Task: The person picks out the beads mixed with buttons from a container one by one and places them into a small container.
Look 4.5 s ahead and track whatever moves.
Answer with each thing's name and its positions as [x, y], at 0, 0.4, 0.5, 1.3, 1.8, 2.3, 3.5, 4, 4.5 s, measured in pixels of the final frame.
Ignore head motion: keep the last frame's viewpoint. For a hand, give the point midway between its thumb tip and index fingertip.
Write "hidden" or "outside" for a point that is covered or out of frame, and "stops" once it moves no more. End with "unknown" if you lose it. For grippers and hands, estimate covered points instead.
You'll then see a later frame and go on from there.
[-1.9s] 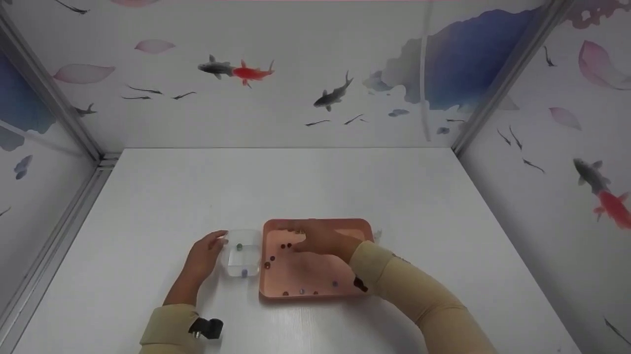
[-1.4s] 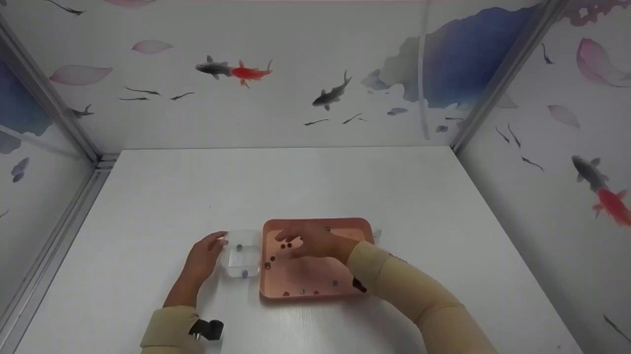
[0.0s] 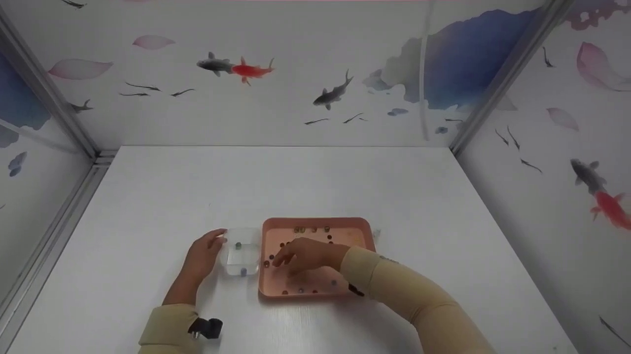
right hand: [286, 269] [286, 269] [285, 270] [287, 283] [289, 288] [290, 289] [287, 289] [287, 289] [287, 280]

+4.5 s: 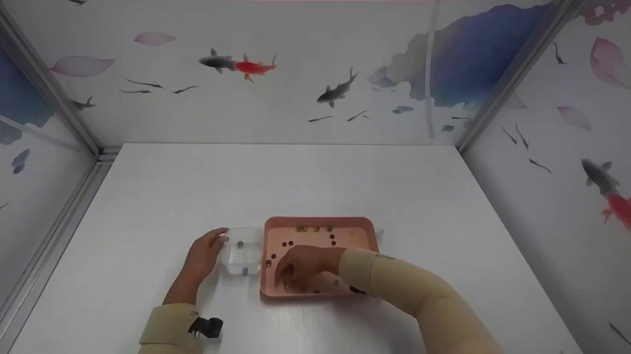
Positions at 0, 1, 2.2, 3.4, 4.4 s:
clear glass bead: [287, 286] [289, 260] [285, 233] [266, 230] [251, 230]
right hand: [289, 280] [291, 259] [290, 232] [272, 229] [257, 230]

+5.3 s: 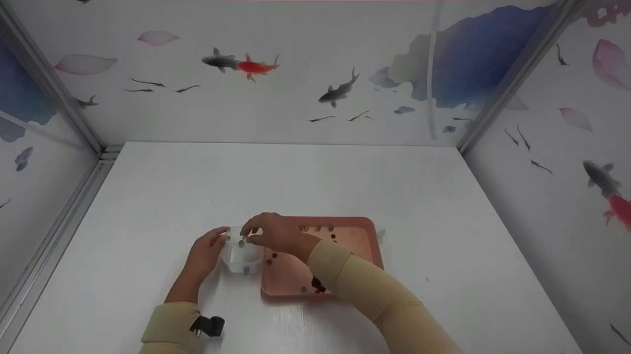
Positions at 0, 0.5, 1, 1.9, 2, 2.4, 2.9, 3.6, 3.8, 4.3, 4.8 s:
clear glass bead: [244, 239] [243, 242] [244, 243] [242, 270] stops
right hand: [250, 239] [248, 241] [248, 243] [245, 236] [245, 235] [249, 232] [265, 228] [276, 225] [280, 223] [285, 222] [288, 220]

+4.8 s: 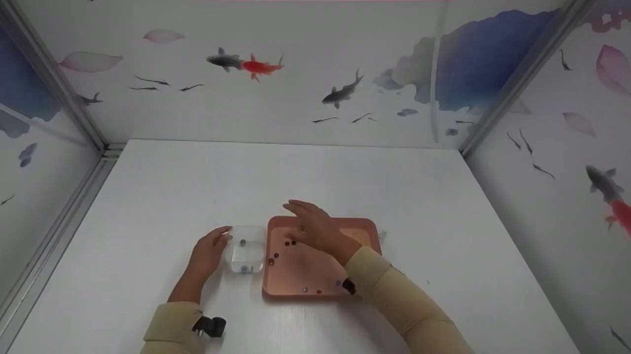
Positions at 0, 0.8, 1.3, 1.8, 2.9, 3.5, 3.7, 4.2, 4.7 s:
right hand: [290, 220] [295, 220] [303, 217] [313, 214] [332, 206] [340, 204] [340, 205] [341, 212] [343, 214]

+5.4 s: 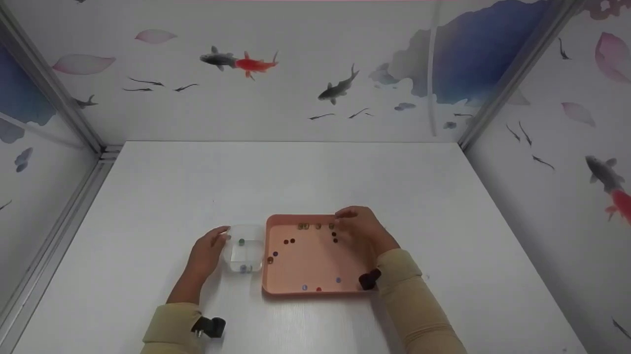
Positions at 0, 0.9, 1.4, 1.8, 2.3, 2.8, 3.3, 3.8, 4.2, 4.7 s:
right hand: [339, 219] [338, 223] [337, 224] [333, 228] [333, 229] [333, 230] [332, 230] [332, 229] [331, 225] [330, 222]

